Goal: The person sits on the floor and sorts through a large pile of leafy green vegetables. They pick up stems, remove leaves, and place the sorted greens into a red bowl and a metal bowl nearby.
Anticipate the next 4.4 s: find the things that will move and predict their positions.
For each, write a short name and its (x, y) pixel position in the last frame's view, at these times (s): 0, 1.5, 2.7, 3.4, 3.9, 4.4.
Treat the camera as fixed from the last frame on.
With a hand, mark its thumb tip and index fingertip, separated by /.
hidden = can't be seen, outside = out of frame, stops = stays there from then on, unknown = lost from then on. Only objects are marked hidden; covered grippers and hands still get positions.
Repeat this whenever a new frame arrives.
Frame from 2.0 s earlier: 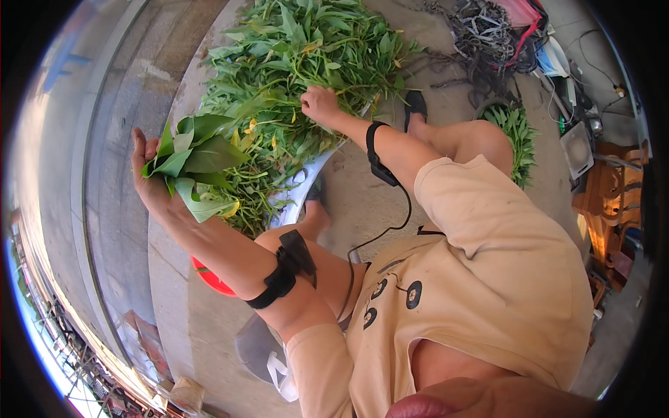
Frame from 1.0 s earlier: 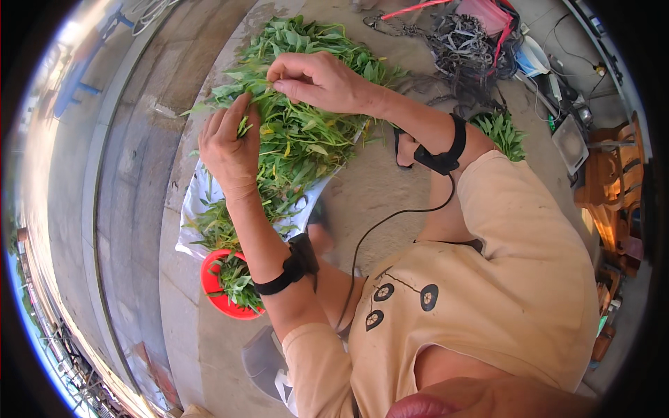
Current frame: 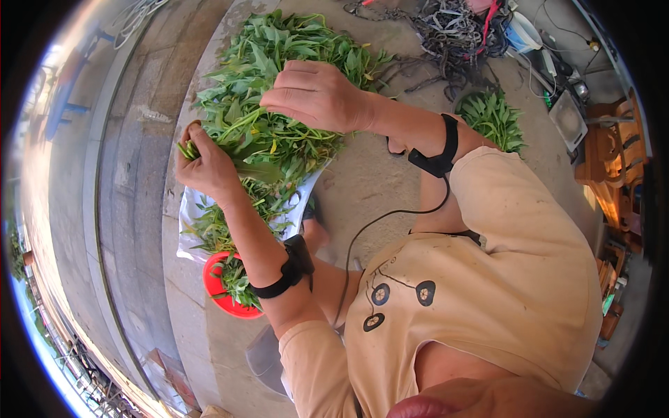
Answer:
bunch of broad green leaves: (238, 159) (169, 206) (227, 162) (216, 160) (220, 190) (206, 168)
green stem with yellow leaf: hidden (229, 158) (227, 109) (248, 100) (255, 93) (238, 100)
left hand: (184, 133)/(188, 131) (120, 212)/(127, 208) (207, 122)/(199, 116) (210, 125)/(204, 118) (200, 140)/(196, 138) (194, 138)/(187, 128)
right hand: (274, 110)/(272, 100) (240, 177)/(239, 173) (259, 98)/(257, 94) (259, 116)/(254, 112) (267, 92)/(267, 87) (257, 100)/(255, 95)

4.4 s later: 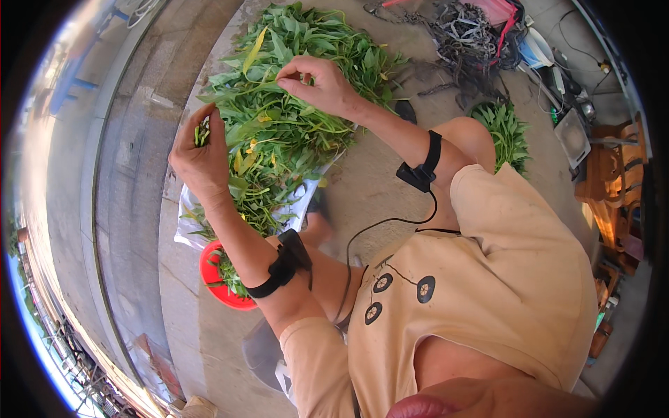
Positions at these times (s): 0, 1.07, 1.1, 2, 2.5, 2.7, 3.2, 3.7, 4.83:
bunch of broad green leaves: (222, 146) (179, 176) (180, 178) (183, 178) (187, 173) (182, 179) (200, 180) (219, 169) (248, 138)
long stem with narrow leaves: hidden (253, 137) (261, 131) (264, 114) (262, 113) (262, 113) (268, 135) (227, 97) (303, 53)
left hand: (212, 114)/(206, 104) (141, 178)/(140, 165) (141, 179)/(139, 166) (141, 177)/(143, 166) (144, 176)/(146, 166) (144, 176)/(145, 167) (148, 159)/(149, 147) (195, 122)/(194, 123) (227, 104)/(219, 99)
right hand: (282, 83)/(280, 78) (272, 149)/(274, 149) (281, 139)/(282, 139) (288, 113)/(290, 110) (278, 85)/(274, 84) (286, 115)/(289, 115) (302, 141)/(302, 136) (280, 95)/(273, 90) (315, 72)/(303, 65)

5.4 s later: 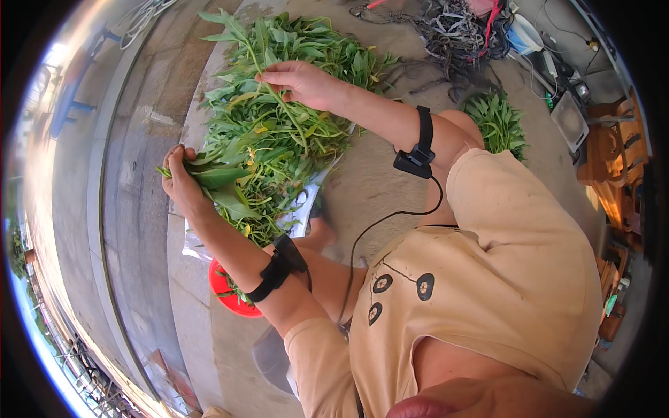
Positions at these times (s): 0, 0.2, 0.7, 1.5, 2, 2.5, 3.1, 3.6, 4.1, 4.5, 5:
bunch of broad green leaves: (217, 180) (244, 169) (246, 170) (203, 215) (237, 159) (189, 205) (182, 195) (178, 198) (172, 208) (178, 201) (250, 164)
long stem with narrow leaves: (256, 65) (220, 87) (224, 78) (252, 49) (275, 26) (455, 91) (499, 123) hidden hidden hidden hidden
thick stem with long leaves: hidden hidden hidden hidden hidden hidden hidden hidden (244, 153) (242, 128) (204, 103)
left hand: (176, 148)/(183, 144) (238, 125)/(228, 111) (242, 121)/(238, 115) (188, 183)/(180, 186) (202, 122)/(207, 118) (174, 194)/(175, 194) (165, 190)/(162, 186) (140, 190)/(153, 181) (137, 200)/(140, 188) (137, 201)/(141, 189) (212, 113)/(227, 112)
right hand: (262, 77)/(254, 79) (243, 96)/(237, 102) (237, 95)/(233, 101) (241, 85)/(245, 82) (216, 95)/(223, 93) (504, 3)/(500, 4) (504, 121)/(505, 127) (288, 83)/(286, 84) (275, 164)/(280, 162) (256, 100)/(259, 98) (304, 105)/(293, 100)

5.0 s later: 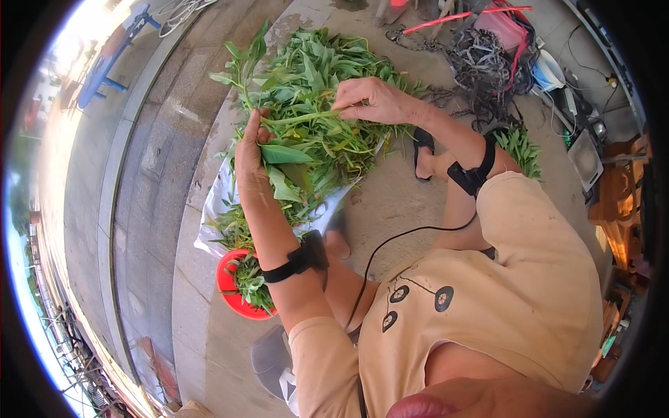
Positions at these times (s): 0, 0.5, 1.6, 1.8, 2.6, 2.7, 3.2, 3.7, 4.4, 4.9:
bunch of broad green leaves: (282, 165) (319, 150) (339, 148) (353, 151) (315, 140) (320, 142) (312, 152) (316, 148) (225, 155) (221, 157)
thick stem with long leaves: (249, 99) (261, 60) (211, 81) (249, 52) (314, 61) (317, 64) (314, 79) (317, 75) (479, 27) (512, 163)
left hand: (254, 110)/(267, 113) (291, 96)/(298, 93) (312, 96)/(320, 100) (346, 103)/(347, 109) (298, 100)/(294, 95) (306, 96)/(299, 89) (299, 104)/(296, 95) (318, 114)/(313, 109) (216, 134)/(217, 136) (204, 138)/(207, 133)
right hand: (343, 118)/(332, 111) (315, 115)/(314, 110) (272, 83)/(278, 97) (302, 76)/(299, 76) (346, 70)/(349, 80) (342, 79)/(347, 86) (344, 98)/(346, 92) (349, 93)/(349, 83) (498, 57)/(498, 51) (520, 178)/(523, 182)

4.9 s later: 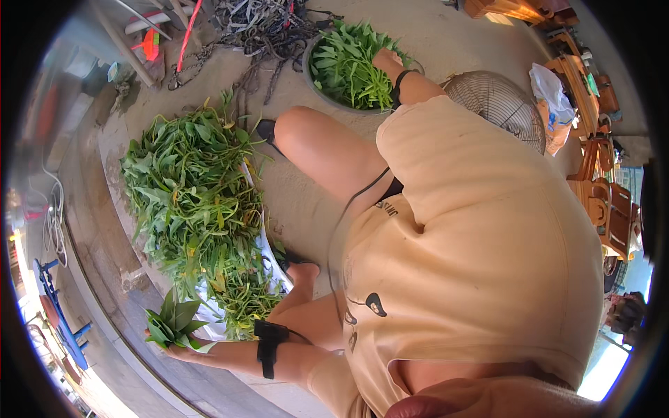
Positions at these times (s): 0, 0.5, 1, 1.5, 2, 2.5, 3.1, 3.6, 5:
bunch of broad green leaves: (175, 324) (184, 353) (192, 360) (192, 361) (191, 351) (192, 320) (204, 311) (196, 340) (202, 309)
branching leafy green stem: hidden hidden (208, 249) (191, 264) (158, 231) (117, 245) (148, 262) (146, 326) (149, 305)
left hand: (154, 330)/(152, 322) (166, 377)/(160, 369) (172, 380)/(168, 370) (176, 382)/(170, 372) (175, 377)/(167, 368) (152, 316)/(155, 312) (171, 307)/(174, 313) (160, 348)/(166, 344) (165, 310)/(170, 310)
right hand: (376, 61)/(382, 59) (166, 176)/(171, 171) (217, 229)/(208, 226) (199, 251)/(196, 245) (167, 205)/(169, 201) (123, 211)/(126, 209) (144, 223)/(149, 221) (165, 221)/(160, 217) (70, 278)/(77, 276)

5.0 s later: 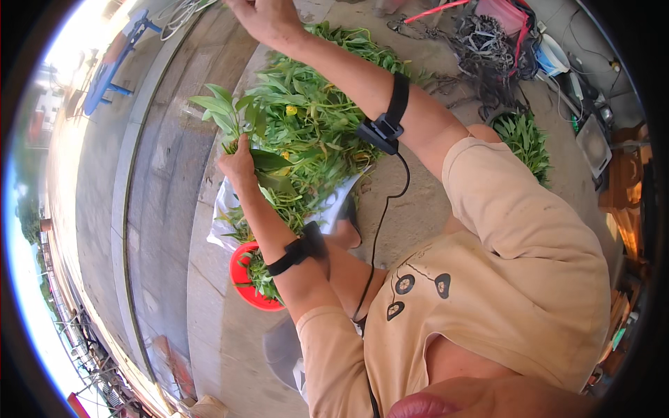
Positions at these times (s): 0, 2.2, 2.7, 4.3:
bunch of broad green leaves: (268, 167) (320, 137) (324, 134) (331, 143)
branching leafy green stem: (230, 117) (318, 82) (312, 85) (299, 96)
left hand: (242, 134)/(241, 139) (312, 96)/(309, 88) (304, 101)/(300, 96) (302, 90)/(309, 96)
right hand: (235, 9)/(239, 18) (379, 94)/(372, 82) (370, 101)/(366, 93) (336, 93)/(322, 76)

